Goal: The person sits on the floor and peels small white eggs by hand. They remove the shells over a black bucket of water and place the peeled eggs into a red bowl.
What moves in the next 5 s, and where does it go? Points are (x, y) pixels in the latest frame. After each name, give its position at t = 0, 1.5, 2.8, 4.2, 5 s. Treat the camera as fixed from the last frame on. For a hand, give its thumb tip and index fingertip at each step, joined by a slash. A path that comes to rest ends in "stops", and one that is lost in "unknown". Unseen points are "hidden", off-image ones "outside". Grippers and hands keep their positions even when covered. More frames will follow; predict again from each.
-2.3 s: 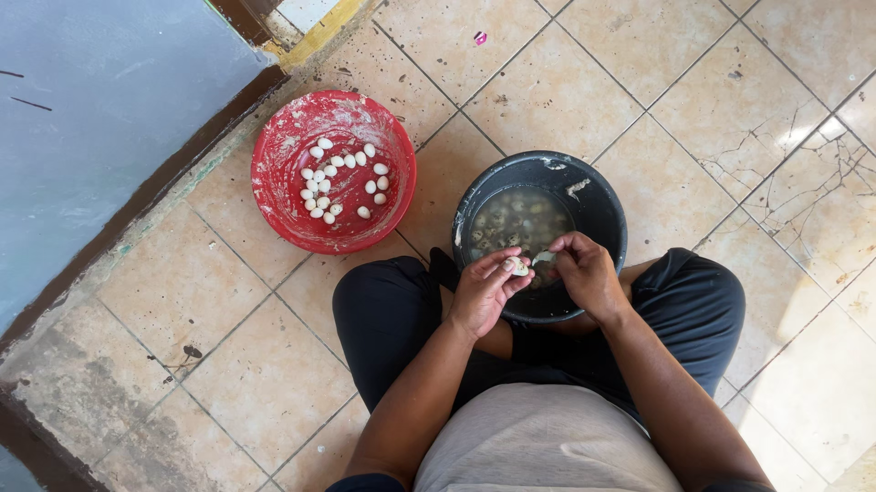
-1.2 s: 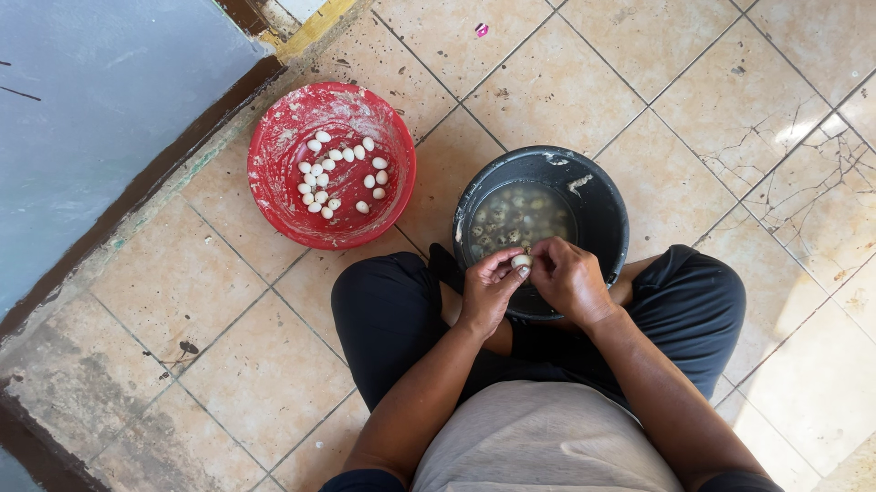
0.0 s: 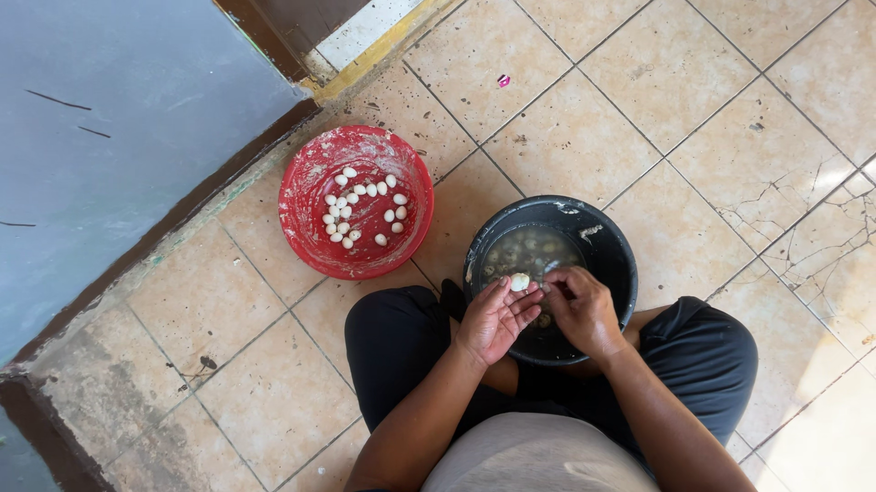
small white quail egg: (519, 282) (389, 236) stops
left hand: (504, 278)/(522, 279) (509, 295)/(517, 281) (517, 291)/(523, 277) (531, 298)/(534, 286) (532, 302)/(542, 294)
right hand: (547, 287)/(550, 278) (559, 311)/(555, 293) (557, 286)/(556, 282) (550, 305)/(550, 295) (555, 296)/(553, 290)

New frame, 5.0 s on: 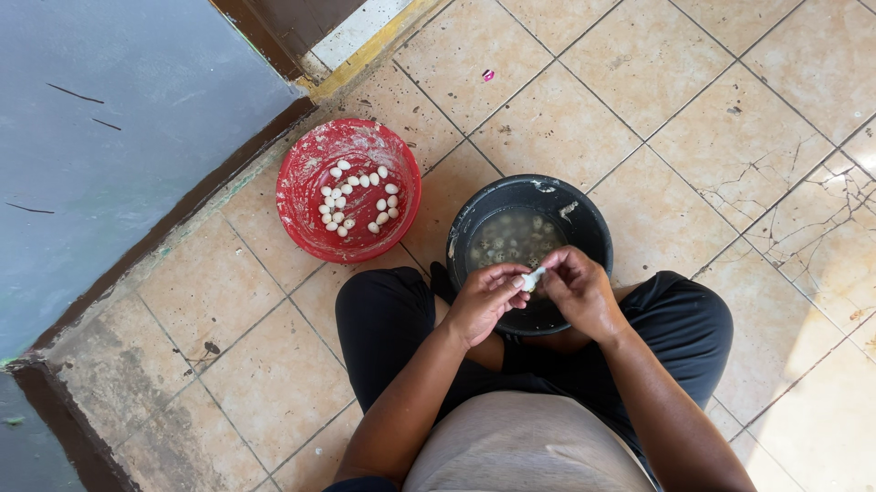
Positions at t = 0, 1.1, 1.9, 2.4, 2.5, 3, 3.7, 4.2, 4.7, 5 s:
left hand: (522, 279)/(533, 272) (526, 288)/(520, 275) (519, 282)/(526, 269) (526, 287)/(528, 275) (526, 288)/(526, 275) (519, 285)/(524, 273) (527, 290)/(529, 278) (519, 278)/(531, 264) (527, 273)/(527, 255) (530, 280)/(530, 269)

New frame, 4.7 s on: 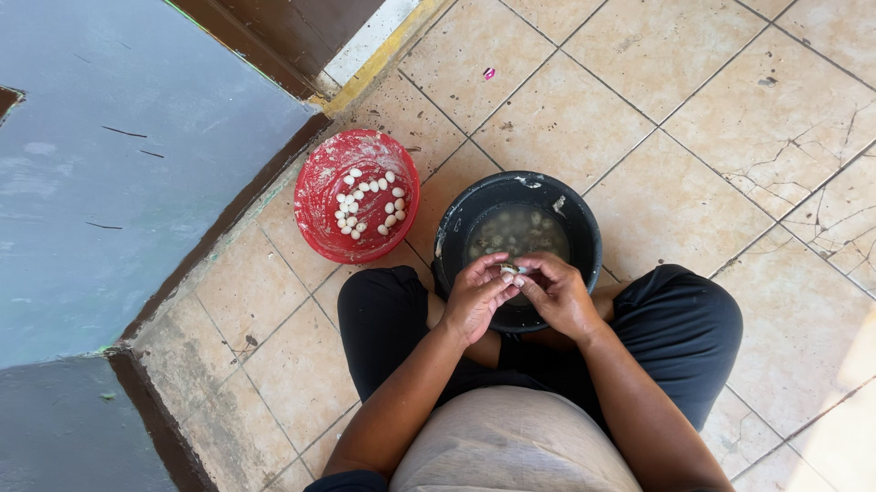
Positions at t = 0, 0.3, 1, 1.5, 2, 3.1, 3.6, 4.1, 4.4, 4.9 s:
small white quail egg: (511, 273) (510, 280) (510, 285) (503, 288) (500, 289) (507, 293) (516, 291) (506, 286) (499, 286) (499, 289)
left hand: (506, 274)/(509, 257) (512, 281)/(514, 270) (518, 291)/(517, 278) (513, 295)/(512, 281) (509, 295)/(512, 277) (515, 301)/(517, 285) (509, 296)/(521, 280) (506, 291)/(509, 279) (509, 293)/(509, 280) (517, 297)/(512, 282)
right hand: (518, 282)/(518, 266) (521, 280)/(518, 272) (515, 285)/(517, 271) (509, 291)/(508, 275) (505, 290)/(503, 274) (511, 291)/(511, 280) (528, 284)/(527, 276) (525, 280)/(521, 278) (505, 295)/(503, 284) (509, 301)/(504, 286)

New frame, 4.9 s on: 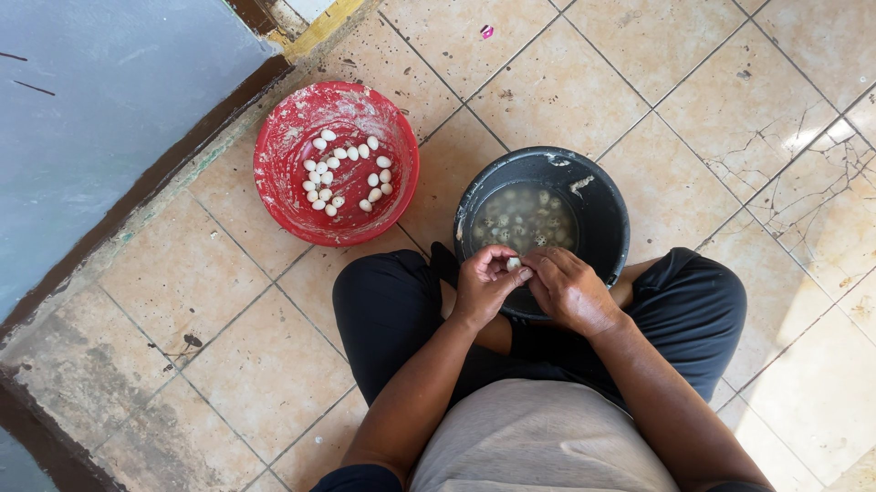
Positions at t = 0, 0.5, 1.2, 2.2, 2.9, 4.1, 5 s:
small white quail egg: (513, 264) (521, 262) (525, 265) (523, 267) (526, 277) (507, 257) (489, 250)
left hand: (528, 272)/(520, 256) (526, 273)/(527, 248) (525, 273)/(530, 251) (525, 272)/(525, 257) (522, 276)/(528, 251) (492, 252)/(498, 236) (493, 253)/(509, 242)
right hand: (531, 278)/(529, 261) (534, 269)/(537, 259) (541, 269)/(540, 270) (533, 270)/(533, 258) (556, 252)/(556, 245) (566, 255)/(569, 246) (542, 258)/(538, 230)

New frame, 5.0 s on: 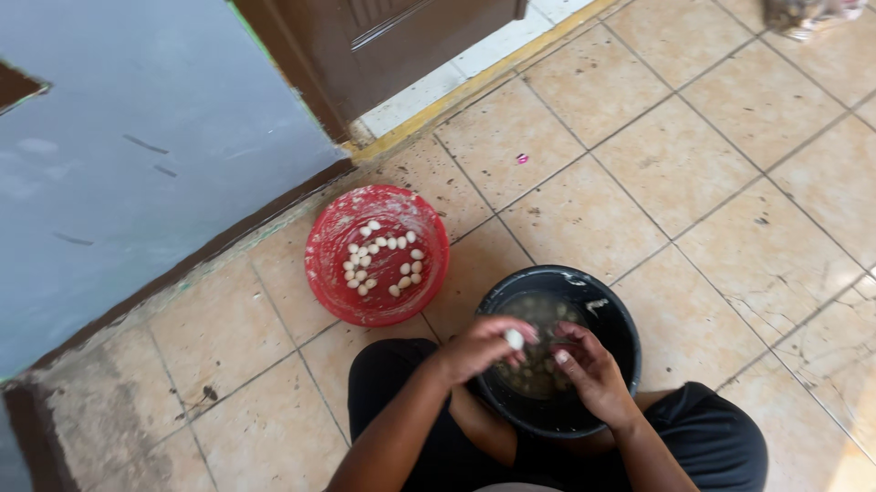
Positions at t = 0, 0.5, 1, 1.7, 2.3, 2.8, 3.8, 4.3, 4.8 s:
small white quail egg: (513, 338) (415, 280) (390, 213) stops
left hand: (517, 343)/(533, 334) (425, 281)/(425, 268) (532, 343)/(530, 318) (531, 335)/(537, 312) (568, 322)/(569, 312) (572, 332)/(579, 317) (564, 324)/(570, 309) (563, 327)/(569, 310) (562, 334)/(564, 315)
right hand: (562, 354)/(560, 328) (556, 377)/(546, 368) (539, 330)/(535, 318) (583, 354)/(580, 332) (578, 317)/(573, 316) (581, 322)/(574, 323) (593, 329)/(594, 323) (583, 329)/(583, 316) (575, 330)/(576, 318)

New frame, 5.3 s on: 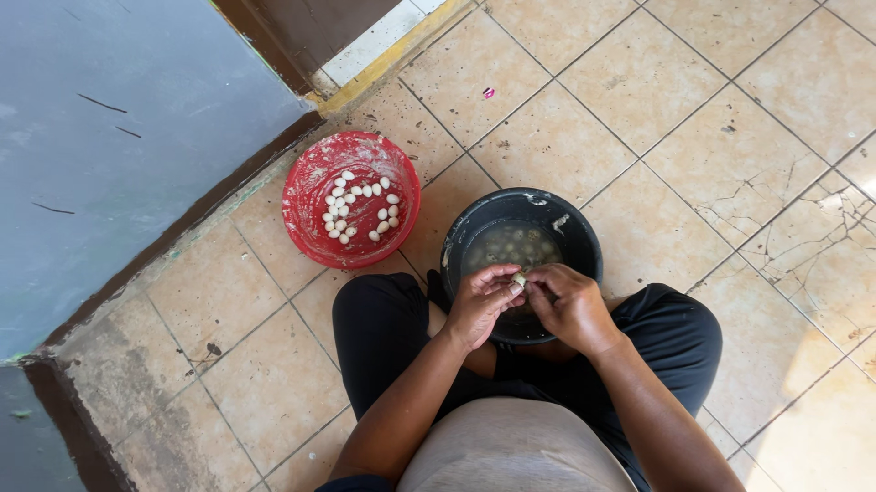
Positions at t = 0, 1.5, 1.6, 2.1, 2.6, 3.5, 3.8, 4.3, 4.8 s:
right hand: (533, 287)/(532, 276) (536, 286)/(536, 281) (540, 283)/(539, 278) (524, 288)/(523, 280) (526, 286)/(531, 282) (534, 292)/(530, 280) (533, 291)/(533, 283) (547, 273)/(547, 267) (525, 273)/(521, 264)

